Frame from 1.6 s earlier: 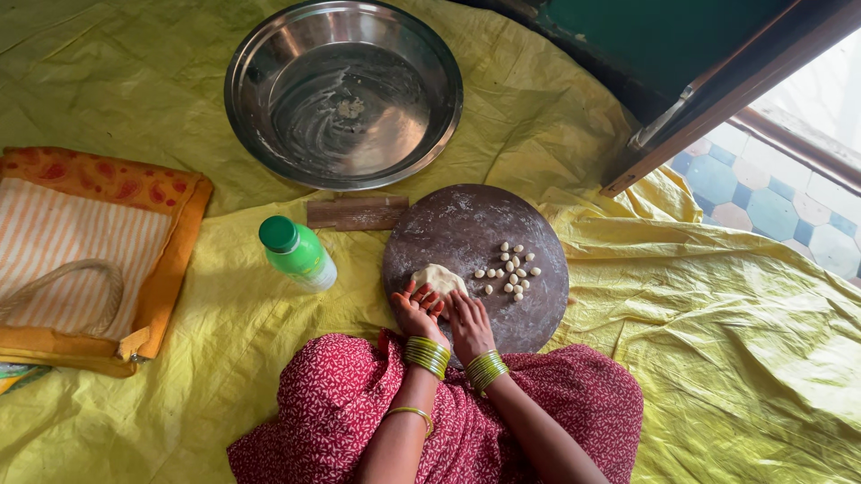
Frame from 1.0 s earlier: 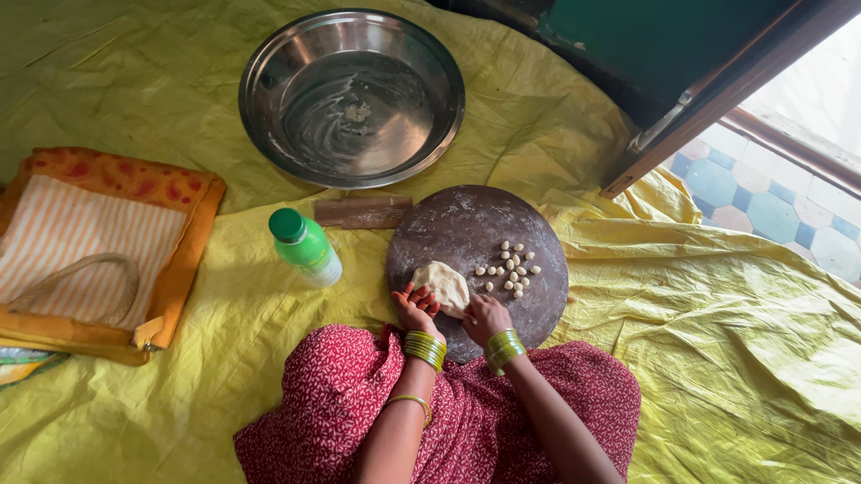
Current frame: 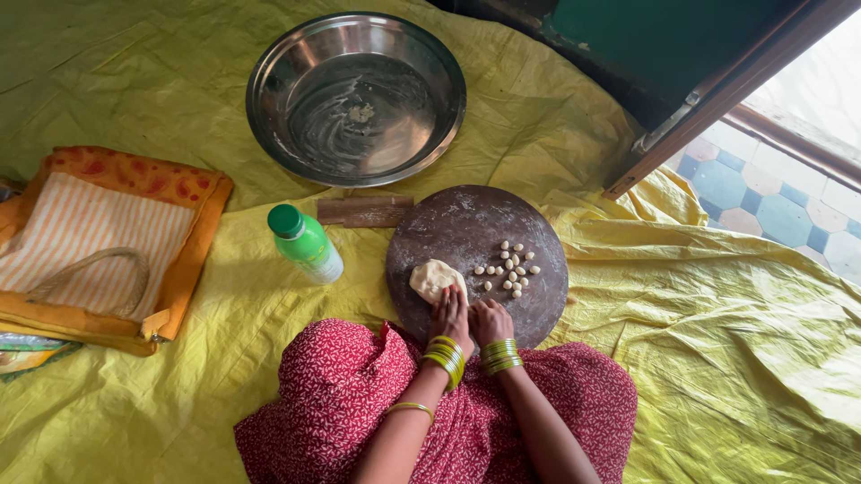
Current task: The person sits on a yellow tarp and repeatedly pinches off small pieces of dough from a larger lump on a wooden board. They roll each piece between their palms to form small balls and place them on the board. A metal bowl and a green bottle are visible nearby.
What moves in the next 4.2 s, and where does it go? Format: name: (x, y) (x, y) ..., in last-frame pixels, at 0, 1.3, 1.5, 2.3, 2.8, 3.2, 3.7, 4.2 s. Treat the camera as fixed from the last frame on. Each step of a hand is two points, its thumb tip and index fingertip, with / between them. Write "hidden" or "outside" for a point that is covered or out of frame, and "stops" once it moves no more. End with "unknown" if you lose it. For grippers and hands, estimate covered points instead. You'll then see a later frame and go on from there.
small dough ball: hidden (465, 321) hidden hidden hidden hidden hidden (482, 314)
left hand: (460, 332)/(456, 289) (454, 280)/(480, 271) (443, 278)/(470, 270) (436, 275)/(464, 259) (458, 286)/(485, 277) (427, 274)/(464, 257) (428, 286)/(482, 285) (437, 284)/(462, 279)
right hand: (470, 311)/(475, 308) (476, 312)/(479, 299) (437, 333)/(456, 293) (442, 330)/(461, 294) (469, 266)/(493, 237) (425, 336)/(439, 288) (458, 321)/(466, 287) (488, 315)/(489, 301)

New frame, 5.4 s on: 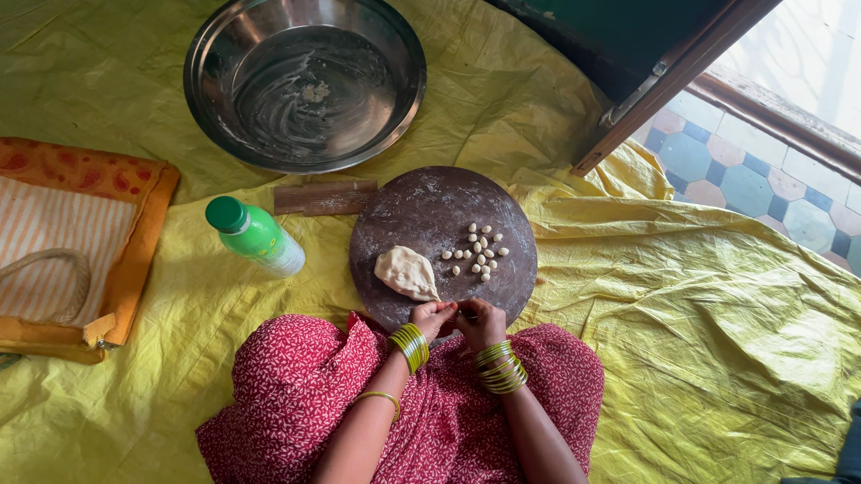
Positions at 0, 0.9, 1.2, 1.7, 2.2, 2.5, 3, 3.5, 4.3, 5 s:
left hand: (454, 305)/(456, 307) (449, 309)/(450, 303) (447, 310)/(447, 303) (416, 265)/(420, 262) (394, 262)/(399, 254) (406, 256)/(417, 254) (384, 250)/(405, 233) (417, 270)/(450, 264) stops
right hand: (458, 314)/(458, 305) (453, 313)/(452, 304) (455, 317)/(455, 312) (462, 303)/(460, 295) (411, 319)/(427, 272) (429, 297)/(439, 283) (391, 293)/(409, 256) (429, 251)/(450, 220) (409, 263)/(435, 221) (408, 268)/(434, 231)

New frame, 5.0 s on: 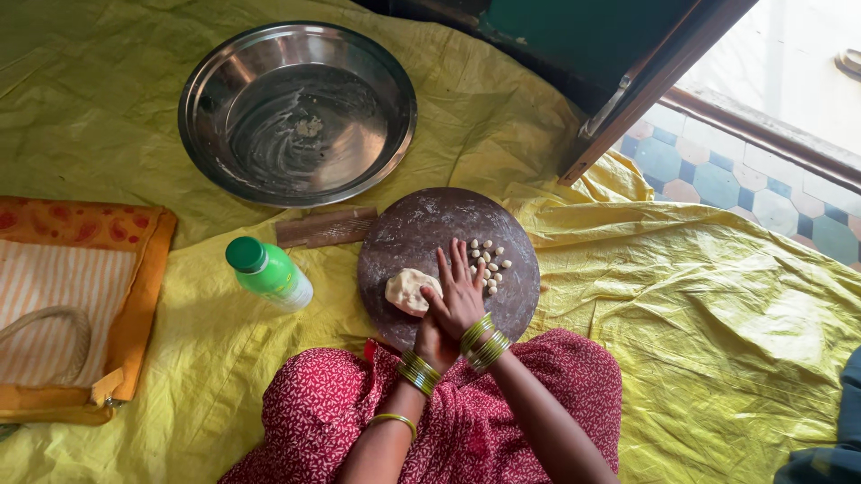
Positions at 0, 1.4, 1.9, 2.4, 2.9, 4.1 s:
small dough ball: hidden (500, 284) (493, 296) (484, 296) stops
left hand: (430, 292)/(460, 283) (397, 295)/(413, 288) (410, 296)/(414, 288) (400, 297)/(401, 290) (428, 322)/(433, 292) (413, 289)/(433, 280)
right hand: (422, 289)/(441, 250) (508, 288)/(504, 278) (489, 301)/(486, 295) (483, 306)/(481, 292) (446, 322)/(453, 314) (444, 342)/(440, 313)

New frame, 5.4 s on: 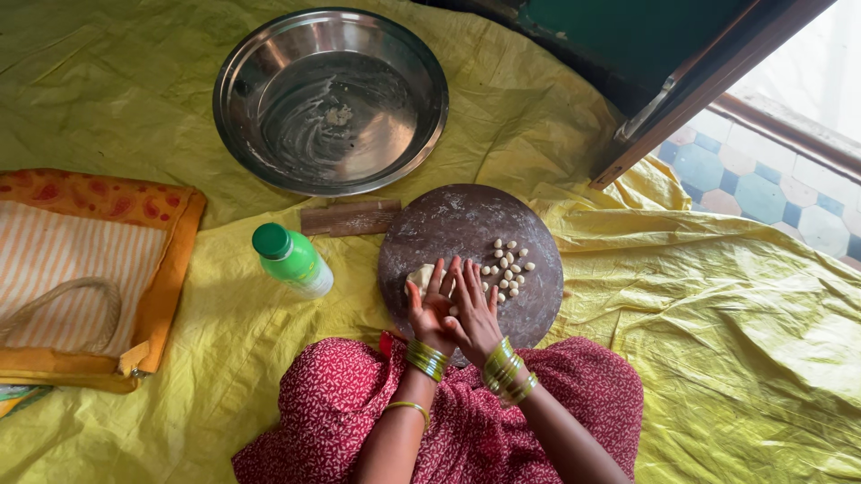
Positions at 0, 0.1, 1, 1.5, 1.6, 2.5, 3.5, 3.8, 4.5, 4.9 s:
large dough lump: (421, 280) (421, 280) (421, 280) (446, 286) (447, 288) (435, 285) stops
small dough ball: (453, 311) (454, 304) (433, 297) (433, 297) (432, 299) hidden hidden hidden hidden hidden
left hand: (402, 280)/(443, 256) (400, 276)/(437, 249) (399, 283)/(412, 270) (401, 283)/(413, 270) (402, 283)/(412, 270) (424, 308)/(486, 275) (449, 291)/(479, 292) (484, 302)/(484, 299) (486, 309)/(487, 305) (487, 315)/(486, 310)
right hand: (449, 313)/(464, 268) (472, 301)/(464, 275) (490, 289)/(488, 300) (456, 312)/(468, 316) (454, 317)/(472, 320) (425, 324)/(429, 271) (486, 321)/(487, 303) (493, 314)/(498, 305) (493, 313)/(493, 300) (493, 316)/(492, 308)

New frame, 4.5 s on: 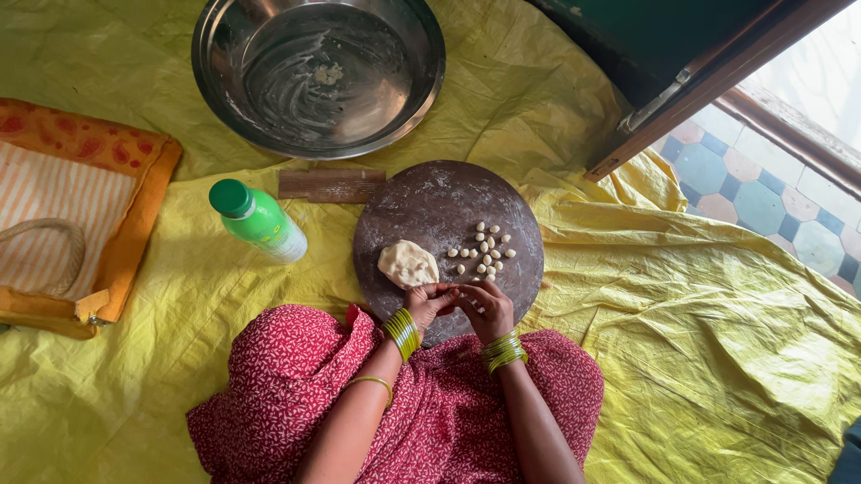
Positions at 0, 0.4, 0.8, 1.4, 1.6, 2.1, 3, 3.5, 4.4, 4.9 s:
large dough lump: (408, 263) (408, 263) (408, 263) (408, 263) (408, 263) (426, 277) (380, 263) stops
left hand: (454, 293)/(456, 289) (454, 299)/(455, 294) (452, 299)/(452, 296) (456, 309)/(456, 297) (433, 286)/(434, 278) (407, 252)/(419, 238) (395, 254)/(442, 257) (416, 260)/(450, 257) (408, 258)/(433, 238) (401, 260)/(450, 246)
right hand: (458, 297)/(459, 285) (459, 301)/(459, 293) (455, 308)/(456, 293) (460, 316)/(462, 318) (475, 311)/(467, 318) (413, 331)/(425, 279) (413, 280)/(420, 250) (426, 255)/(443, 225) (427, 272)/(452, 242) (399, 256)/(420, 223)

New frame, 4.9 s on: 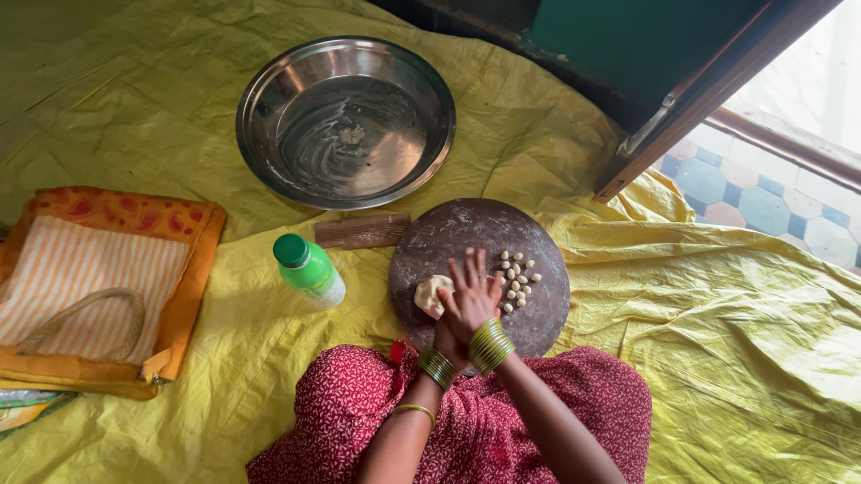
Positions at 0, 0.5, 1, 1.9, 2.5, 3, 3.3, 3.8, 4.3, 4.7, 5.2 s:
large dough lump: (432, 294) (432, 294) (432, 294) (432, 294) (451, 294) (456, 301) (449, 296) (448, 295) (440, 294) stops
small dough ball: hidden (482, 303) (471, 309) (492, 240) stops
small dough ball: hidden (526, 304) (490, 291) hidden hidden hidden hidden hidden hidden hidden hidden
small dough ball: hidden hidden hidden hidden hidden hidden hidden (501, 334) (470, 331) hidden hidden
left hand: (441, 290)/(486, 274) (434, 284)/(485, 266) (424, 287)/(459, 271) (409, 295)/(433, 281) (405, 294)/(428, 280) (417, 293)/(440, 286) (479, 298)/(472, 294) (475, 295)/(466, 292) (464, 295)/(472, 281) (443, 291)/(468, 277) (448, 294)/(476, 282)
right hand: (438, 287)/(454, 256) (507, 290)/(505, 283) (495, 296)/(491, 290) (471, 303)/(470, 298) (462, 313)/(472, 308) (483, 336)/(497, 322) (482, 314)/(487, 315) (509, 338)/(499, 337) (493, 330)/(479, 334) (445, 294)/(467, 277) (468, 326)/(470, 274)

